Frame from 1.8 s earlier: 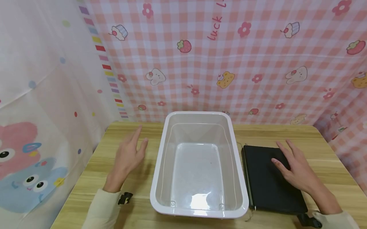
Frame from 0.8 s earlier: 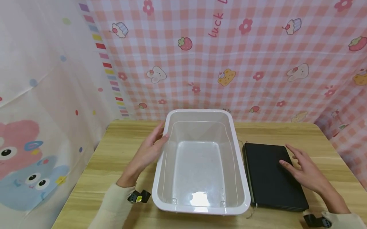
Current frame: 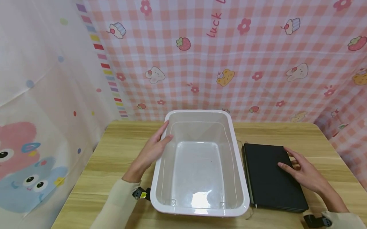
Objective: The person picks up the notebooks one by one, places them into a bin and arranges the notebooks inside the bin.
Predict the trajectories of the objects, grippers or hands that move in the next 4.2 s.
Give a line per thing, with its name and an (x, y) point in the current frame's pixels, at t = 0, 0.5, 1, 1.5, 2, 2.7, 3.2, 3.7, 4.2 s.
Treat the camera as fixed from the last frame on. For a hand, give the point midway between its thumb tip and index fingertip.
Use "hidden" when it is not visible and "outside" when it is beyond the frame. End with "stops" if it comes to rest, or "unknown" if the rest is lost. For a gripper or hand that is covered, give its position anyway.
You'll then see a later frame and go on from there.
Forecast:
black notebook: (275, 176) (274, 177) (274, 176) (277, 175) (279, 174) (282, 174) (285, 171) (284, 169) (283, 167)
right hand: (276, 152) (276, 153) (276, 154) (279, 154) (280, 152) (283, 152) (285, 147) (283, 144) (281, 142)

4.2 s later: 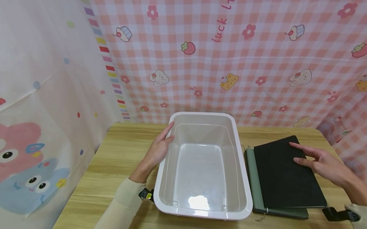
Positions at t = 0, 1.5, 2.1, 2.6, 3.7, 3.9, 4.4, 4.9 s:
black notebook: (286, 172) (289, 136) (261, 129) (235, 133) (198, 147) (194, 148) (188, 154) (184, 155)
right hand: (284, 146) (296, 109) (268, 100) (241, 103) (203, 117) (199, 119) (193, 125) (188, 129)

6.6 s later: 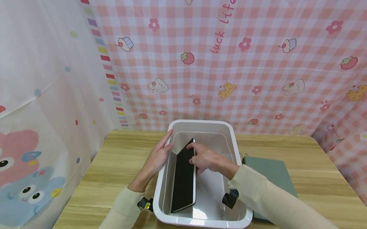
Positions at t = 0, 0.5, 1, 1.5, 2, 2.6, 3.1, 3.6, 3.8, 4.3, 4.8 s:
black notebook: (183, 176) (183, 177) (185, 178) (189, 180) (191, 181) (196, 184) stops
right hand: (186, 154) (186, 154) (188, 157) (190, 158) (192, 158) (190, 154) (191, 145) (205, 140) (210, 139) (227, 144) (244, 149)

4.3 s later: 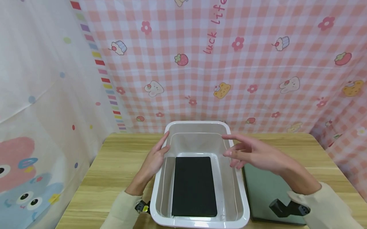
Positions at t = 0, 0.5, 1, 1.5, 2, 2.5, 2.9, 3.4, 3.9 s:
green notebook: (270, 190) (270, 190) (270, 190) (270, 190) (270, 190) (270, 182) (272, 183) (275, 179) (275, 181)
right hand: (222, 144) (239, 148) (262, 151) (278, 159) (280, 167) stops

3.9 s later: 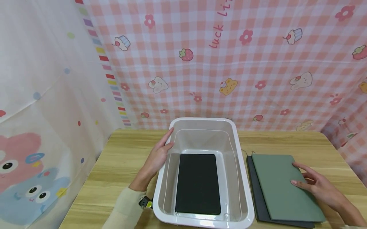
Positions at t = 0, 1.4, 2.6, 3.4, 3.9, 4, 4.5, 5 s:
green notebook: (285, 187) (286, 187) (287, 186) (288, 184) (288, 181) (289, 179) (290, 174) (292, 171)
right hand: (286, 168) (285, 169) (287, 165) (287, 162) (290, 157) (291, 155) (293, 151) (296, 147)

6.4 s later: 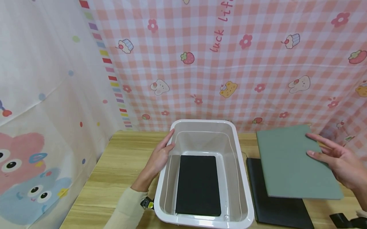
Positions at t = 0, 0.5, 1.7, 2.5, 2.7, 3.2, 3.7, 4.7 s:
green notebook: (296, 163) (295, 158) (285, 146) (261, 139) (256, 139) (241, 137) (226, 138) (202, 149)
right hand: (302, 139) (301, 134) (293, 122) (267, 115) (261, 115) (247, 112) (233, 111) (209, 122)

